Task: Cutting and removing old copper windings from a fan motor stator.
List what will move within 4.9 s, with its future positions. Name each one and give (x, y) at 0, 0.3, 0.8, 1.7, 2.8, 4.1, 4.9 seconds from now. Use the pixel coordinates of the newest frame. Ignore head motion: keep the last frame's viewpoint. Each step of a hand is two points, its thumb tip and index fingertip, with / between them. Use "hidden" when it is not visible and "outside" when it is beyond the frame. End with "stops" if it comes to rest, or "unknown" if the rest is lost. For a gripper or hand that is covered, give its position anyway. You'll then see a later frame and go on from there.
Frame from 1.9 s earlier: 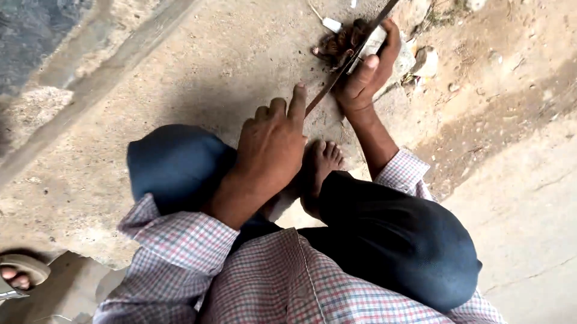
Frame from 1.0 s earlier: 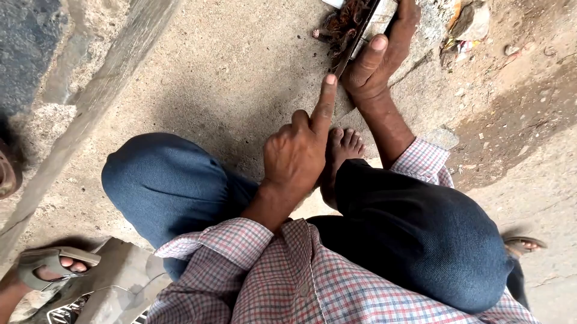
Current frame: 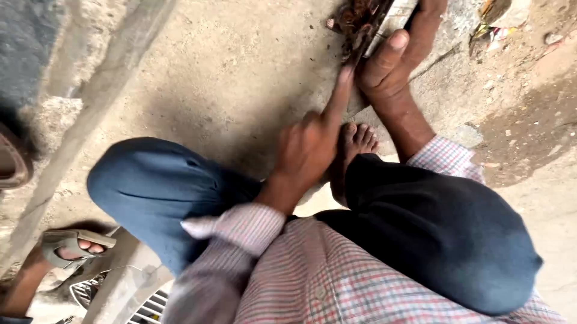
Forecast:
fan motor stator with copper windings: (380, 22) (388, 20) (391, 14) (381, 21) (371, 38) (357, 61) (369, 55)
hacksaw blade with orange end: (368, 36) (366, 57) (368, 38) (368, 25) (353, 48) (347, 61) (360, 56)
left hand: (323, 114)/(331, 74) (322, 132)/(327, 97) (324, 124)/(327, 91) (327, 109)/(342, 69) (332, 98)/(316, 58) (330, 118)/(321, 109) (326, 115)/(321, 104)
right hand: (402, 39)/outside (402, 49)/outside (413, 42)/outside (400, 40)/outside (391, 66)/(400, 5) (368, 86)/(374, 36) (342, 51)/(357, 39)

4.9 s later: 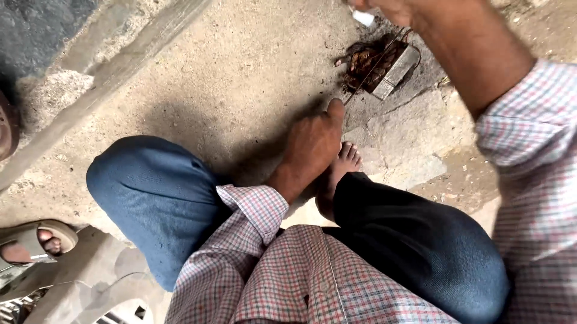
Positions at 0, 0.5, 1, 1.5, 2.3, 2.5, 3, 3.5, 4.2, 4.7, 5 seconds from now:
fan motor stator with copper windings: (383, 67) (383, 67) (383, 67) (390, 58) (394, 54) (390, 53) (392, 46) (392, 55) (399, 54) (404, 42) (406, 49)
hacksaw blade with orange end: (371, 70) (373, 64) (368, 80) (384, 58) (369, 76) (364, 79) (367, 72) (366, 80) (378, 71) (373, 79) (365, 94)
left hand: (335, 122)/(331, 111) (335, 120)/(330, 112) (334, 126)/(329, 116) (353, 123)/(345, 116) (336, 134)/(328, 119) (340, 133)/(330, 127) (336, 132)/(332, 122) (349, 122)/(341, 108) (342, 129)/(337, 118) (341, 108)/(344, 95) (339, 125)/(335, 117)
right hand: (343, 69)/(356, 60) (331, 154)/(345, 140) (373, 87)/(396, 55) (412, 62)/(416, 34) (415, 56)/(420, 28) (415, 51)/(420, 21) (413, 57)/(420, 30) (411, 57)/(415, 26) (418, 56)/(422, 26) (420, 48)/(429, 19) (418, 51)/(422, 21)

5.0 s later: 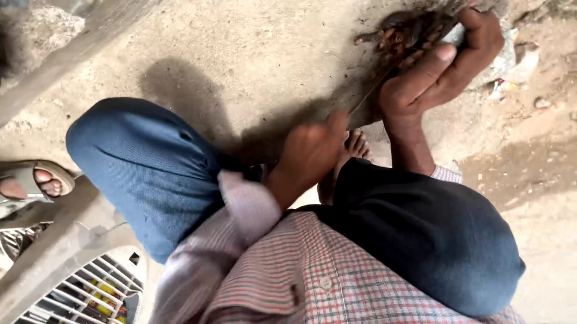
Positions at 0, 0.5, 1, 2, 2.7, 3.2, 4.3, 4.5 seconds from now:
fan motor stator with copper windings: (431, 40) (427, 22) (423, 26) (423, 39) (432, 36) (433, 32) (425, 27) (407, 33)
hacksaw blade with orange end: (377, 86) (397, 44) (354, 90) (388, 49) (367, 90) (395, 37) (387, 36) (362, 44)
left hand: (342, 117)/(340, 107) (342, 116)/(339, 104) (329, 133)/(327, 111) (362, 97)/(359, 94) (335, 134)/(338, 121) (351, 108)/(366, 62) (349, 104)/(353, 63) (328, 119)/(339, 71)
right hand: (443, 46)/(456, 8) (445, 37)/outside (444, 34)/outside (448, 52)/(446, 10) (464, 44)/(469, 3) (458, 43)/outside (464, 38)/outside (483, 41)/outside

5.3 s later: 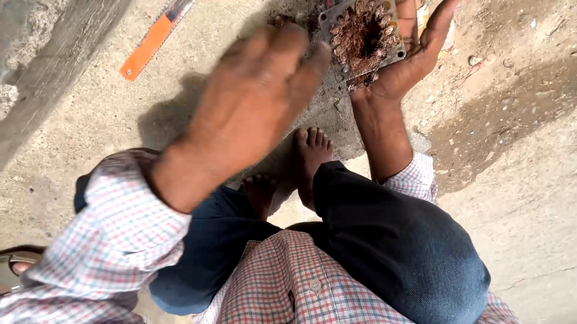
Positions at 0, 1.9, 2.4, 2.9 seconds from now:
fan motor stator with copper windings: (362, 38) (343, 38) (330, 41) (330, 41)
hacksaw blade with orange end: (160, 32) hidden (191, 27) (242, 82)
left hand: (285, 81)/(306, 37) (206, 25)/(196, 18) (185, 33)/(177, 22) (241, 141)/(218, 102)
right hand: (456, 29)/outside (342, 23)/(346, 9) unknown

